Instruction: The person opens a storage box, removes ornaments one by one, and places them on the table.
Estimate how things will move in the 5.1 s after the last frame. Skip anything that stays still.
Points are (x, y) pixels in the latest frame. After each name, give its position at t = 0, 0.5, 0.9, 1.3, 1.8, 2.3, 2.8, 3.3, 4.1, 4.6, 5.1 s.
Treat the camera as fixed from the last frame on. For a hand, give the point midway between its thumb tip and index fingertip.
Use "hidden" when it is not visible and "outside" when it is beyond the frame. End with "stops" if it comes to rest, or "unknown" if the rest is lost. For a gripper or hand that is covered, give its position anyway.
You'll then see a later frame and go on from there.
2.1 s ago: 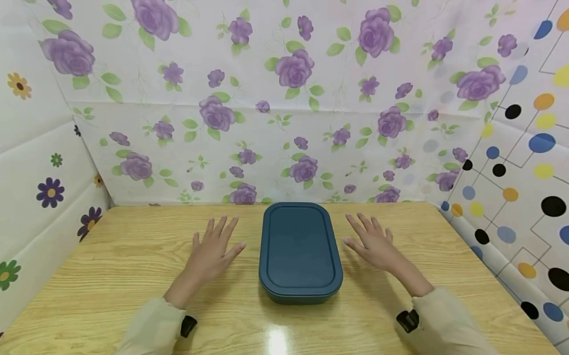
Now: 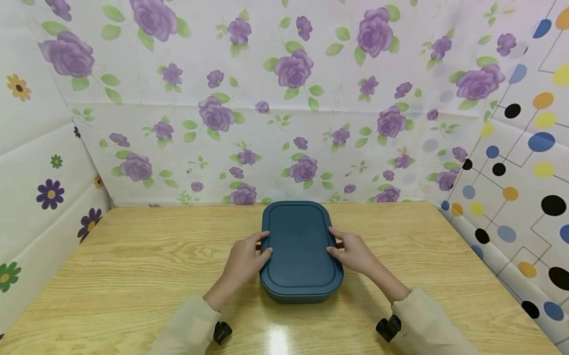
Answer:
dark teal box lid: (300, 246) (302, 239) (321, 238) (353, 244) (391, 257) (406, 266) (401, 266) (394, 266) (390, 268) stops
left hand: (268, 238) (269, 234) (285, 231) (321, 238) (359, 252) (377, 263) (364, 266) (368, 271) (350, 253) (305, 253) (289, 268)
right hand: (324, 236) (327, 233) (344, 228) (372, 235) (407, 246) (418, 251) (414, 253) (410, 256) (371, 243) (334, 236) (323, 235)

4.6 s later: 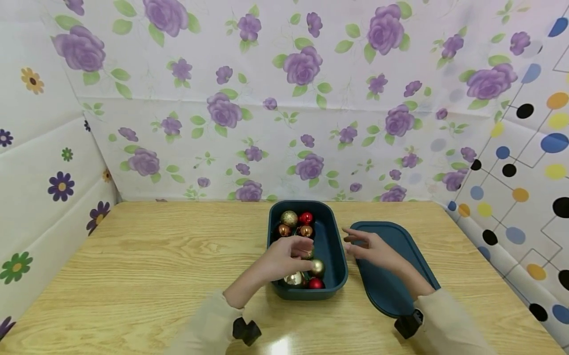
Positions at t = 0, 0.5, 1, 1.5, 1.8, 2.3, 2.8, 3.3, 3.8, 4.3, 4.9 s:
shiny gold ball ornament: (293, 278) (293, 278) (297, 276) (298, 275) (295, 262) (266, 230) (220, 221) (203, 225) (201, 228) (204, 228) (231, 230)
left hand: (311, 251) (295, 265) (294, 272) (296, 270) (293, 258) (262, 225) (216, 215) (198, 217) (197, 222) (194, 219) (205, 208)

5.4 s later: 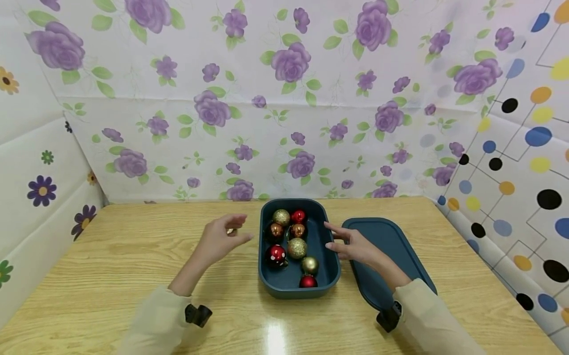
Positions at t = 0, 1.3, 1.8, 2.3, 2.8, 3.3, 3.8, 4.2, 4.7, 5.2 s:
red ornament with white dots: (276, 255) (280, 256) (279, 254) (275, 243) (245, 226) (194, 222) (170, 231) (166, 238) (167, 240) (172, 239)
left hand: (247, 224) (280, 253) (280, 252) (277, 240) (247, 221) (196, 216) (172, 223) (168, 232) stops

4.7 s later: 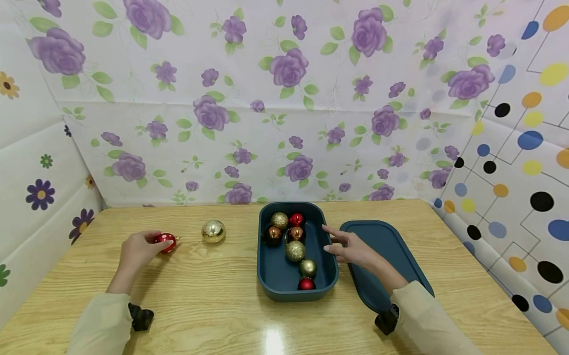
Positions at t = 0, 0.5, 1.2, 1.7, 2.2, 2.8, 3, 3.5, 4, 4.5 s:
red ornament with white dots: (165, 243) (171, 242) (178, 242) (184, 242) stops
glittery gold ball ornament: (295, 250) (295, 250) (295, 250) (295, 250) (295, 250) (296, 250) (297, 250) (297, 250) (289, 239) (255, 227)
left hand: (165, 236) (167, 232) (209, 217) (264, 221) (292, 237) (298, 246) (297, 246) (297, 247) (288, 235) (254, 223)

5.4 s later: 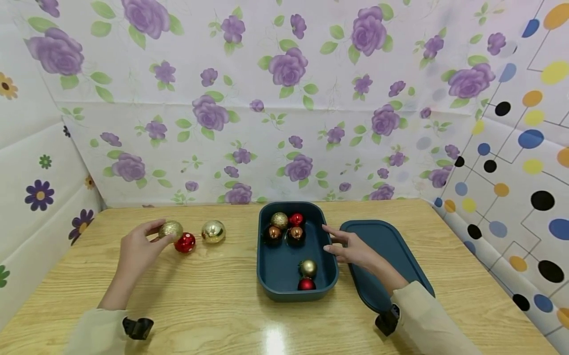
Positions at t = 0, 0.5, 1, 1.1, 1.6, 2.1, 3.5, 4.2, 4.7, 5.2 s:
glittery gold ball ornament: (171, 232) (155, 242) (156, 247) (156, 247) (156, 247) hidden (156, 247) stops
left hand: (171, 225) (156, 233) (155, 240) (156, 240) (156, 241) (173, 222) (296, 228) (297, 232) (297, 234) (292, 227)

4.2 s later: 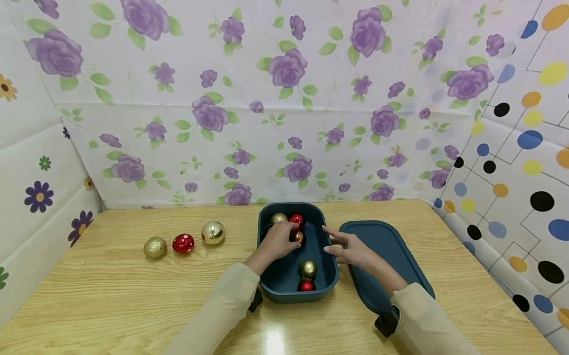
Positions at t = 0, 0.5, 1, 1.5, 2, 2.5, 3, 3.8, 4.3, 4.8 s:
shiny copper ball ornament: (297, 237) (297, 237) (293, 231) (258, 220) (212, 227) (173, 250) (166, 266) (168, 268) (169, 268) (161, 277)
left hand: (297, 233) (297, 235) (291, 228) (257, 217) (211, 224) (177, 246) (167, 260) (170, 262) (171, 263) (187, 237)

